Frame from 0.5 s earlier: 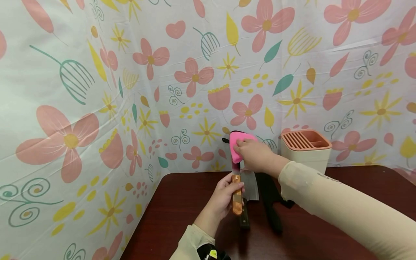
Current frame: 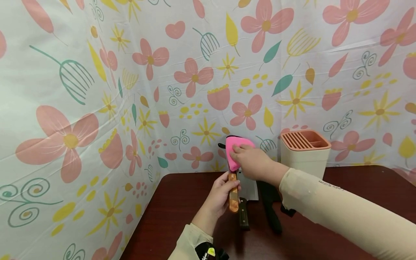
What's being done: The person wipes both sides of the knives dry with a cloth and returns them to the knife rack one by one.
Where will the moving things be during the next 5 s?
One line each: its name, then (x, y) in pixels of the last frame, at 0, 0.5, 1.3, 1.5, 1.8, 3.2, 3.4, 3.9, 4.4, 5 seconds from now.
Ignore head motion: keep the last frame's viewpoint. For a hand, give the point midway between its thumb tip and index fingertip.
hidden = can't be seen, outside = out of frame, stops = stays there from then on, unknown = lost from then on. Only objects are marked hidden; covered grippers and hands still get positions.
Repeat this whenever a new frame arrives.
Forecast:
small knife with orange wooden handle: (233, 176) (232, 184) (230, 186) (230, 186) (229, 180) (232, 174) stops
pink cloth with black trim: (237, 152) (235, 156) (233, 161) (232, 163) (233, 164) (234, 135) (234, 137) (236, 142) (236, 150) (233, 155)
right hand: (243, 160) (239, 165) (244, 170) (246, 170) (247, 169) (242, 138) (241, 143) (243, 152) (244, 159) (243, 163)

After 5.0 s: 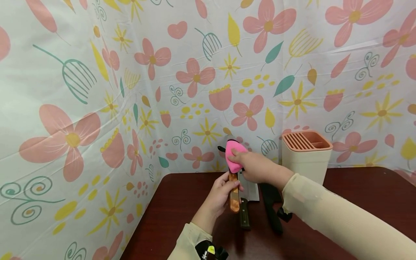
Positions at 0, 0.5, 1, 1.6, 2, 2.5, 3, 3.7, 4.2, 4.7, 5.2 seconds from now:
small knife with orange wooden handle: (233, 176) (234, 183) (235, 186) (233, 181) (233, 181) (234, 180) (234, 174) (229, 149) (229, 151) (226, 158) (224, 166)
pink cloth with black trim: (235, 155) (235, 161) (236, 163) (239, 162) (238, 163) (241, 166) (244, 160) (236, 175) (240, 180) (237, 188) (237, 197)
left hand: (246, 176) (246, 179) (247, 179) (243, 175) (241, 172) (242, 172) (241, 172) (239, 170) (239, 171) (236, 173) (232, 172)
right hand: (244, 163) (243, 169) (243, 172) (249, 170) (249, 172) (252, 174) (255, 163) (244, 184) (248, 189) (245, 198) (246, 205)

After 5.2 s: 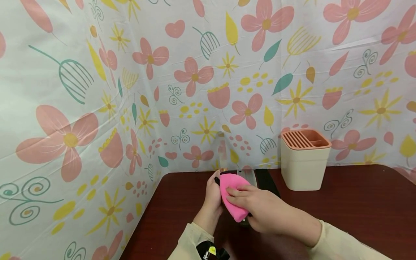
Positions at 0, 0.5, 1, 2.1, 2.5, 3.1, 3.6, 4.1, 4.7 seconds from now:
small knife with orange wooden handle: (223, 165) (223, 168) (224, 168) (227, 194) (222, 152) (222, 164) (222, 169) stops
pink cloth with black trim: (235, 196) (242, 201) (260, 180) (232, 170) (233, 177) (235, 190) (236, 197) (239, 206) (251, 191)
right hand: (245, 204) (253, 208) (272, 178) (239, 178) (238, 185) (241, 198) (243, 205) (248, 213) (261, 189)

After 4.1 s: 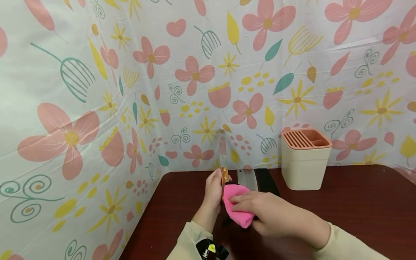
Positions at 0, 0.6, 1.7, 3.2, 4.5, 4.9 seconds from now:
small knife with orange wooden handle: (224, 168) (224, 167) (222, 150) (221, 167) stops
pink cloth with black trim: (239, 205) (251, 190) (233, 175) (234, 199) (239, 216) (247, 227)
right hand: (249, 212) (262, 188) (237, 182) (240, 206) (245, 224) (261, 228)

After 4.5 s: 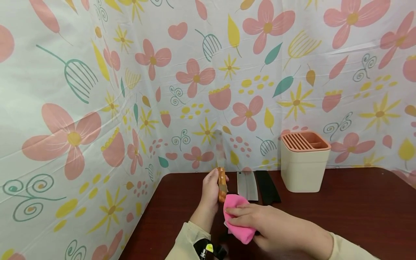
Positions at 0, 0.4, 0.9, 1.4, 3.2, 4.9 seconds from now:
small knife with orange wooden handle: (221, 168) (222, 168) (222, 168) (224, 168) (222, 168) (229, 170)
pink cloth with black trim: (239, 217) (247, 228) (273, 219) (313, 200) hidden hidden
left hand: (228, 170) (229, 169) (232, 169) (234, 170) (233, 170) (240, 175)
right hand: (244, 225) (261, 229) (292, 221) (326, 200) unknown

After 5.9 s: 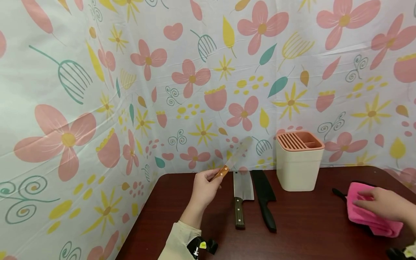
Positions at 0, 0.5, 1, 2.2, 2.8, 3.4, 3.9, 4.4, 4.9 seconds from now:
small knife with orange wooden handle: (228, 167) (229, 156) (232, 153) (253, 112) (264, 112) (268, 112) (275, 109) (278, 119) (279, 119)
pink cloth with black trim: (372, 209) (402, 200) stops
left hand: (229, 173) (225, 162) (223, 155) (246, 96) (263, 96) (269, 94) (279, 90) (284, 107) (288, 119)
right hand: (362, 196) (341, 157) (319, 147) (306, 152) (307, 152) (306, 151) (303, 153) stops

